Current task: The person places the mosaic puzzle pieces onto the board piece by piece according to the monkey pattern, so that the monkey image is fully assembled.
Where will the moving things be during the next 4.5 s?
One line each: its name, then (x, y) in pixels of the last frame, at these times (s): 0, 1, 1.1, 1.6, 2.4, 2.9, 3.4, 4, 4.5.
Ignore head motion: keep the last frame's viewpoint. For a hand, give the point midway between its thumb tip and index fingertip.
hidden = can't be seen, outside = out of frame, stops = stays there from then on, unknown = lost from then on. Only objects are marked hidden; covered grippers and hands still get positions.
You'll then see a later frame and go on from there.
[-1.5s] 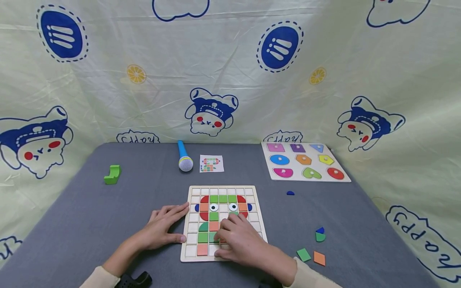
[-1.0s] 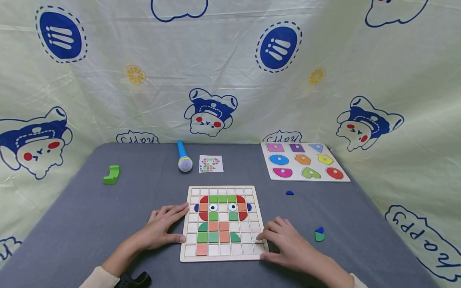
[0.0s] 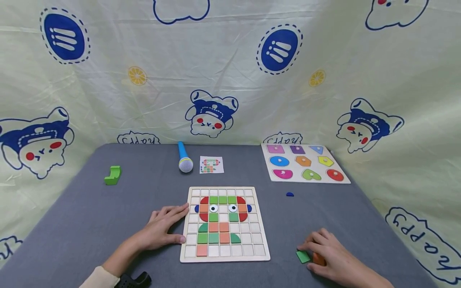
green square tile: (303, 256) (282, 251) (274, 250) (238, 249) (215, 249) stops
right hand: (306, 256) (286, 250) (279, 248) (246, 249) (223, 248) (222, 248) (222, 249) (254, 241) (295, 245)

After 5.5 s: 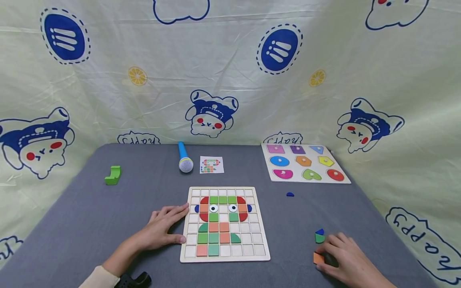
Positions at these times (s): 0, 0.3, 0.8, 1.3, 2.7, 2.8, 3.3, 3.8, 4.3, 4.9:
orange square tile: (318, 258) (318, 258) (301, 254) (267, 249) (225, 249) stops
right hand: (321, 260) (322, 261) (304, 255) (272, 250) (233, 248) (232, 248) (231, 249) (236, 247) (271, 242) (311, 240)

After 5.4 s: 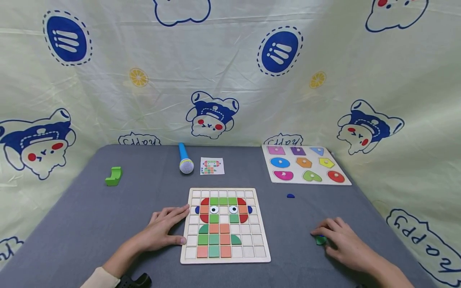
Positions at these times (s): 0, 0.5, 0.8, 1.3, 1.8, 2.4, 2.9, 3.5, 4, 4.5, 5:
green quarter-circle tile: (321, 240) (320, 240) (317, 239) (288, 238) (234, 239) (197, 250) (192, 250) stops
right hand: (324, 239) (324, 237) (321, 237) (294, 238) (243, 241) (207, 249) (200, 251) (200, 252) (201, 251) (200, 251) (218, 236)

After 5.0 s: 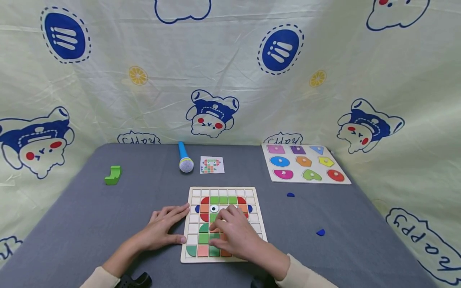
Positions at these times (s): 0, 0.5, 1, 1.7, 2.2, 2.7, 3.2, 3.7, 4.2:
blue semicircle tile: (321, 233) (321, 233) (321, 233) (321, 233) (320, 232) (296, 227) (239, 229) (204, 235) (194, 237)
right hand: (219, 235) (279, 226) (320, 231) (328, 234) (324, 234) (300, 227) (245, 230) (212, 235) (201, 236)

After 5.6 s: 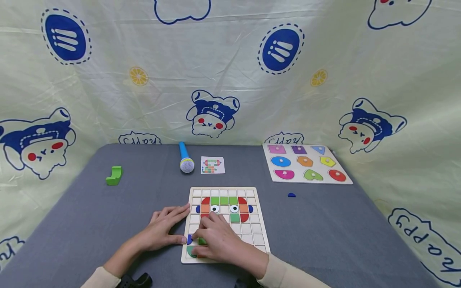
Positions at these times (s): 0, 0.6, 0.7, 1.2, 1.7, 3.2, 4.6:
blue semicircle tile: (292, 195) (292, 195) (292, 195) (292, 195) (291, 195) (287, 193) (254, 213)
right hand: (200, 243) (236, 217) (247, 212) (287, 195) (301, 189) (293, 193) (260, 214)

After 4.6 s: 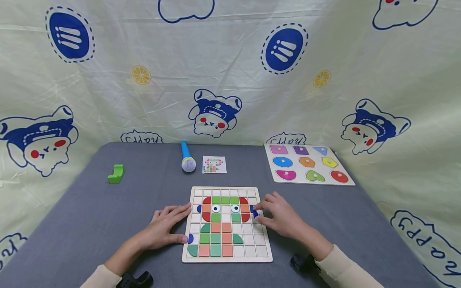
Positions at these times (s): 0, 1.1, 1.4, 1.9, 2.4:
blue semicircle tile: (256, 214) (199, 226) (197, 225) stops
right hand: (262, 214) (207, 225) (204, 224) (203, 225) (207, 229)

